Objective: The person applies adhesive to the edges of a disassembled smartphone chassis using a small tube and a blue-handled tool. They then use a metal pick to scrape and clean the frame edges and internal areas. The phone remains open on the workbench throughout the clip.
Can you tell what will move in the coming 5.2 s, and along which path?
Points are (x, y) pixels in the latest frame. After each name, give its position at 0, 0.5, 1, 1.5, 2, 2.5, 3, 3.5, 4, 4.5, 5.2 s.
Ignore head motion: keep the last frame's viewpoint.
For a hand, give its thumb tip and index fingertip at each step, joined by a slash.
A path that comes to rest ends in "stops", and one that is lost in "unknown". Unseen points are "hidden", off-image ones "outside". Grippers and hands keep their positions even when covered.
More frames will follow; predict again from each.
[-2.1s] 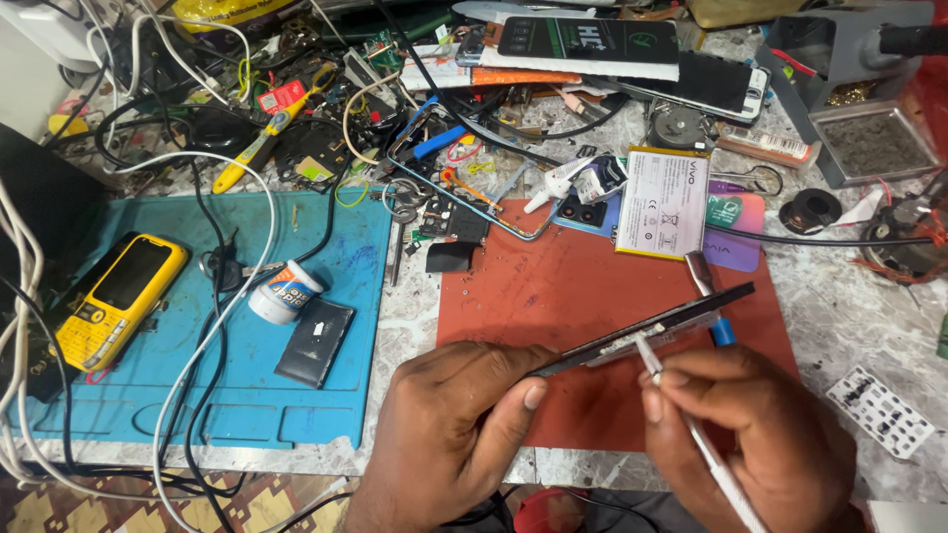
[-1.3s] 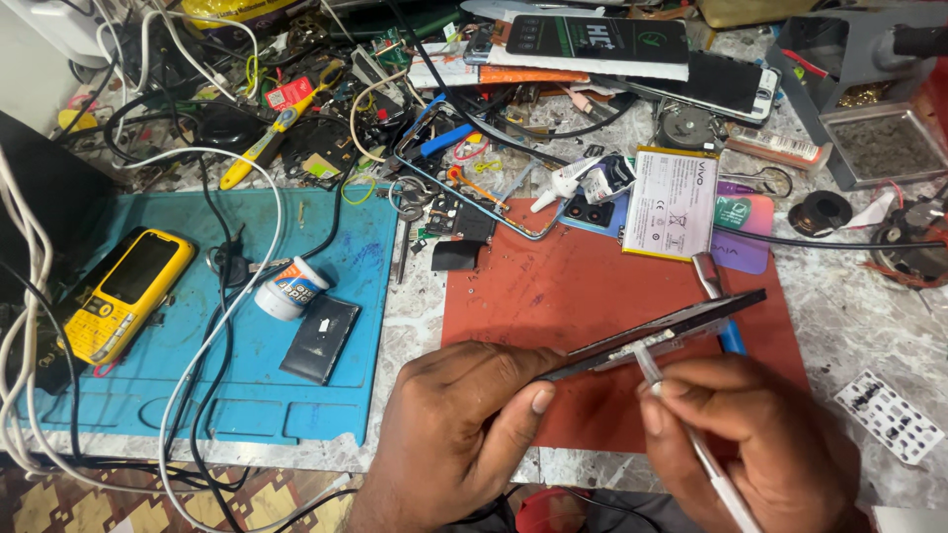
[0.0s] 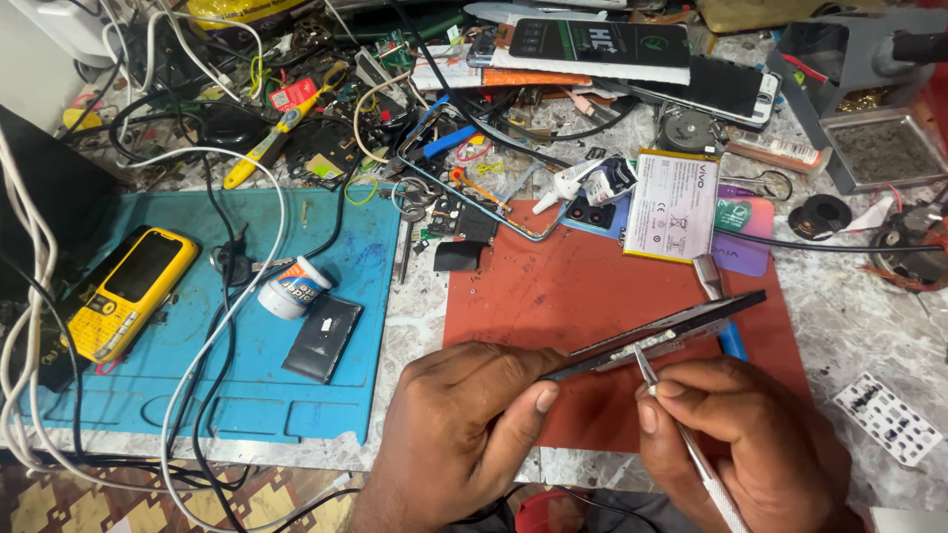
right hand: (644, 400)/(679, 399) (646, 415)/(685, 391) (626, 407)/(656, 396) (626, 405)/(652, 400) (636, 399)/(665, 392) (628, 401)/(656, 400) (636, 400)/(665, 397) (640, 398)/(669, 395) (634, 404)/(661, 398) (633, 402)/(660, 396) (644, 397)/(674, 389)

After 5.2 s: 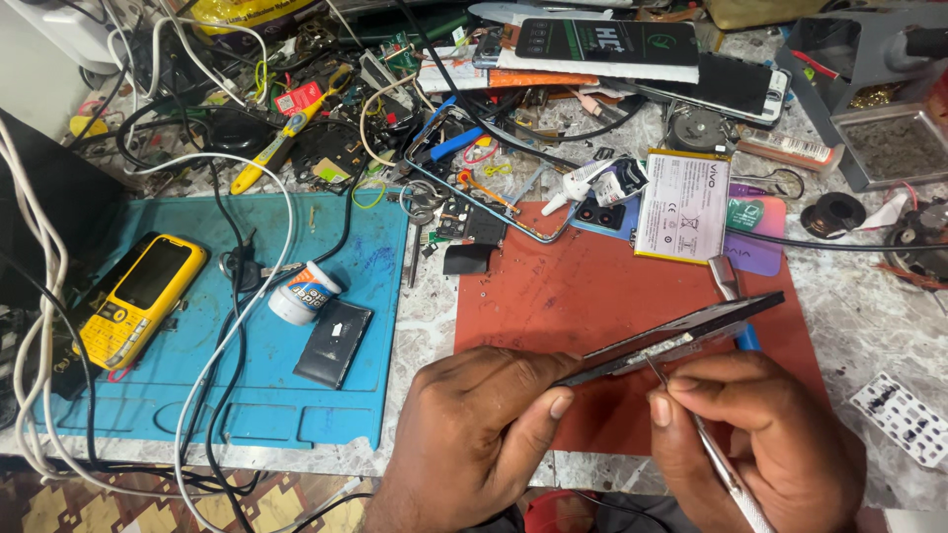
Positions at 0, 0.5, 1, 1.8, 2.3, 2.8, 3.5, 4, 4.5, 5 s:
silver craft knife: (720, 465) (718, 467) (740, 461) (718, 467) (719, 468) (713, 467) (722, 466) (717, 467) (738, 462) (721, 467)
right hand: (656, 399)/(687, 391) (652, 401)/(682, 389) (679, 391)/(711, 377) (657, 406)/(684, 396) (662, 390)/(690, 392) (653, 406)/(685, 398) (657, 397)/(691, 395) (658, 405)/(687, 398) (675, 390)/(707, 385) (663, 405)/(694, 397)

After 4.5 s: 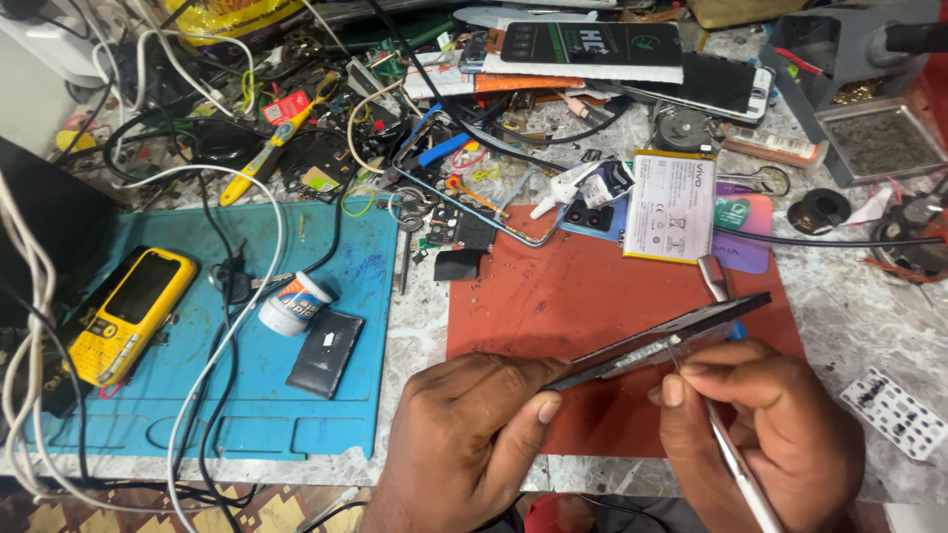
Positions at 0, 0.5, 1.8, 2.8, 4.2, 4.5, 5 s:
silver craft knife: (733, 459) (717, 464) (723, 458) (784, 434) (772, 437) (749, 445) (771, 439)
left hand: (553, 404)/(556, 373) (556, 404)/(556, 375) (555, 402)/(555, 374) (537, 386)/(535, 361) (542, 388)/(540, 367) stops
right hand: (669, 388)/(700, 383) (658, 404)/(688, 395) (662, 392)/(697, 392) (711, 392)/(732, 367) (713, 388)/(735, 392) (681, 400)/(705, 395) (707, 387)/(736, 388)

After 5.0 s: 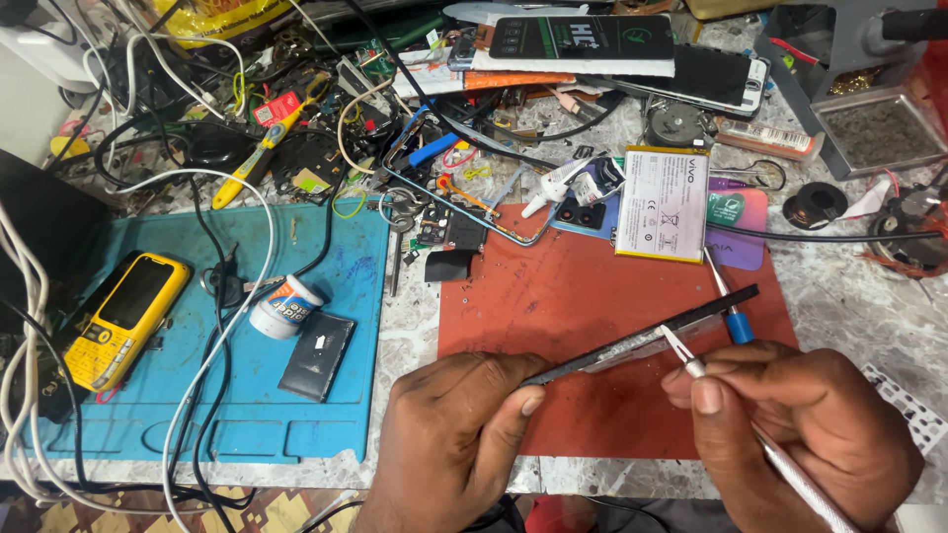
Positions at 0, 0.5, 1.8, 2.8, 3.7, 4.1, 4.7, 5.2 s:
black smartphone chassis: (638, 336) (640, 338) (615, 323) (621, 326) (624, 323) (649, 336) (680, 301) (630, 317)
silver craft knife: (761, 440) (737, 445) (727, 305) (710, 314) stops
left hand: (539, 391)/(532, 369) (538, 394)/(534, 370) (521, 378)/(523, 359) (534, 375)/(535, 361) (537, 369)/(542, 361) (552, 374)/(542, 367) (547, 347)/(545, 285) (518, 354)/(509, 267)
right hand: (702, 385)/(731, 386) (684, 400)/(709, 397) (721, 338)/(774, 358) (783, 179)/(782, 157) (762, 142)/(784, 123) (765, 269)/(713, 242) (758, 288)/(760, 251) (694, 340)/(729, 227)

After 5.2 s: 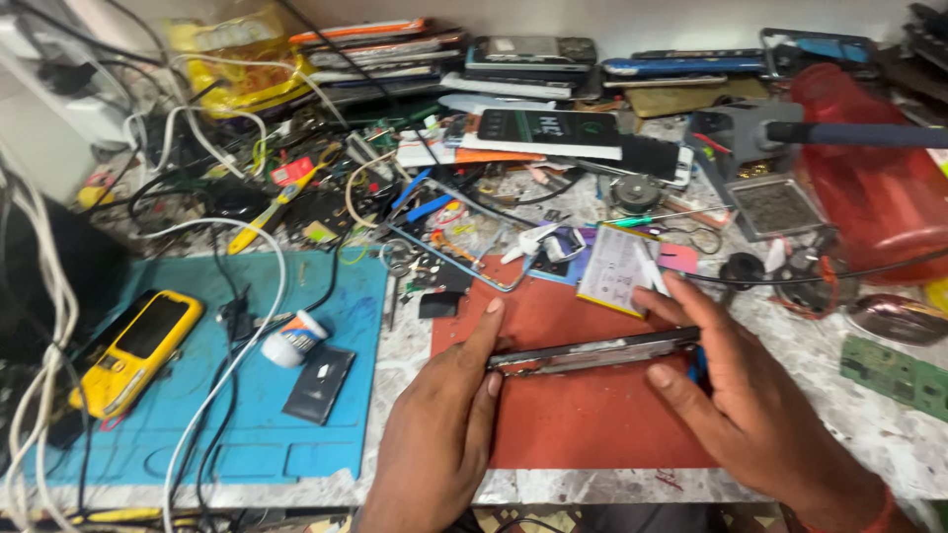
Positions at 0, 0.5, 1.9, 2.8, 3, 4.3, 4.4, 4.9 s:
black smartphone chassis: (595, 352) (577, 355) (601, 345) (602, 346) (603, 344) (627, 325) (627, 327) (634, 329)
silver craft knife: (656, 281) (656, 281) (692, 278) (663, 279) stops
blue-handled brush: (695, 369) (695, 369) (723, 378) (720, 398) (778, 399) (754, 372) (753, 372) (769, 338)
left hand: (498, 387)/(492, 308) (516, 423)/(489, 318) (510, 382)/(524, 340) (523, 395)/(523, 364) (522, 391)/(521, 358) (539, 363)/(543, 334) (540, 366)/(544, 339) (536, 373)/(550, 346)
right hand: (650, 374)/(672, 277) (608, 424)/(666, 279) (736, 352)/(745, 348) (697, 409)/(672, 387) (721, 413)/(687, 381) (696, 342)/(699, 325) (696, 342)/(698, 330) (740, 317)/(750, 319)

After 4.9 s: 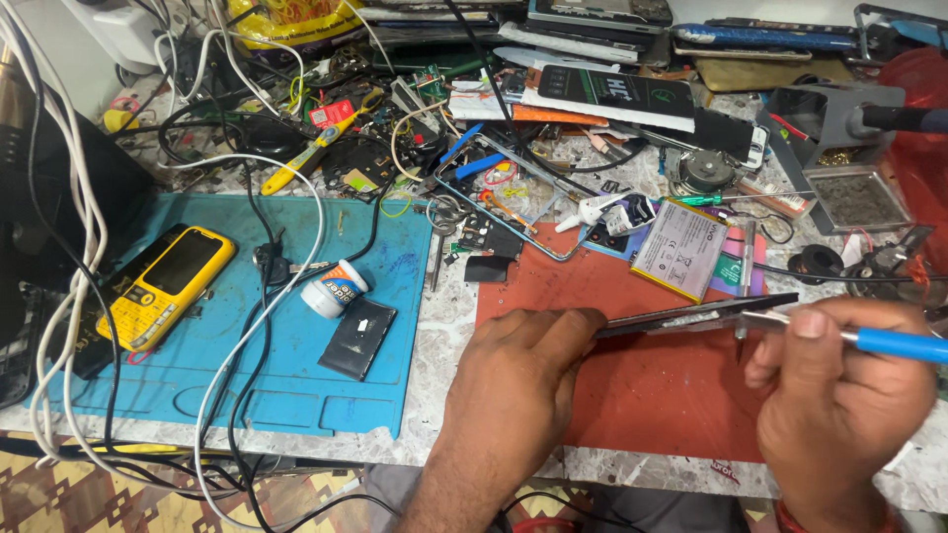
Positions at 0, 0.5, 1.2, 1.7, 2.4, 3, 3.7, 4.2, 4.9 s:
blue-handled brush: (874, 339) (849, 354) (826, 393) (832, 392) (829, 398) (841, 377) (825, 389) (812, 413) (821, 390)
left hand: (577, 351)/(595, 325) (576, 355)/(601, 330) (577, 359)/(600, 330) (580, 367)/(604, 340) (585, 372)/(606, 342) (591, 373)/(610, 341) (592, 378)/(611, 342) (595, 384)/(608, 348) (598, 392)/(609, 346)
right hand: (807, 313)/(814, 317) (763, 324)/(780, 326) (750, 337)/(770, 330) (758, 339)/(783, 332) (765, 337)/(788, 331) (753, 346)/(778, 335) (741, 350)/(765, 340) (732, 351)/(734, 350) (747, 349)/(765, 338)

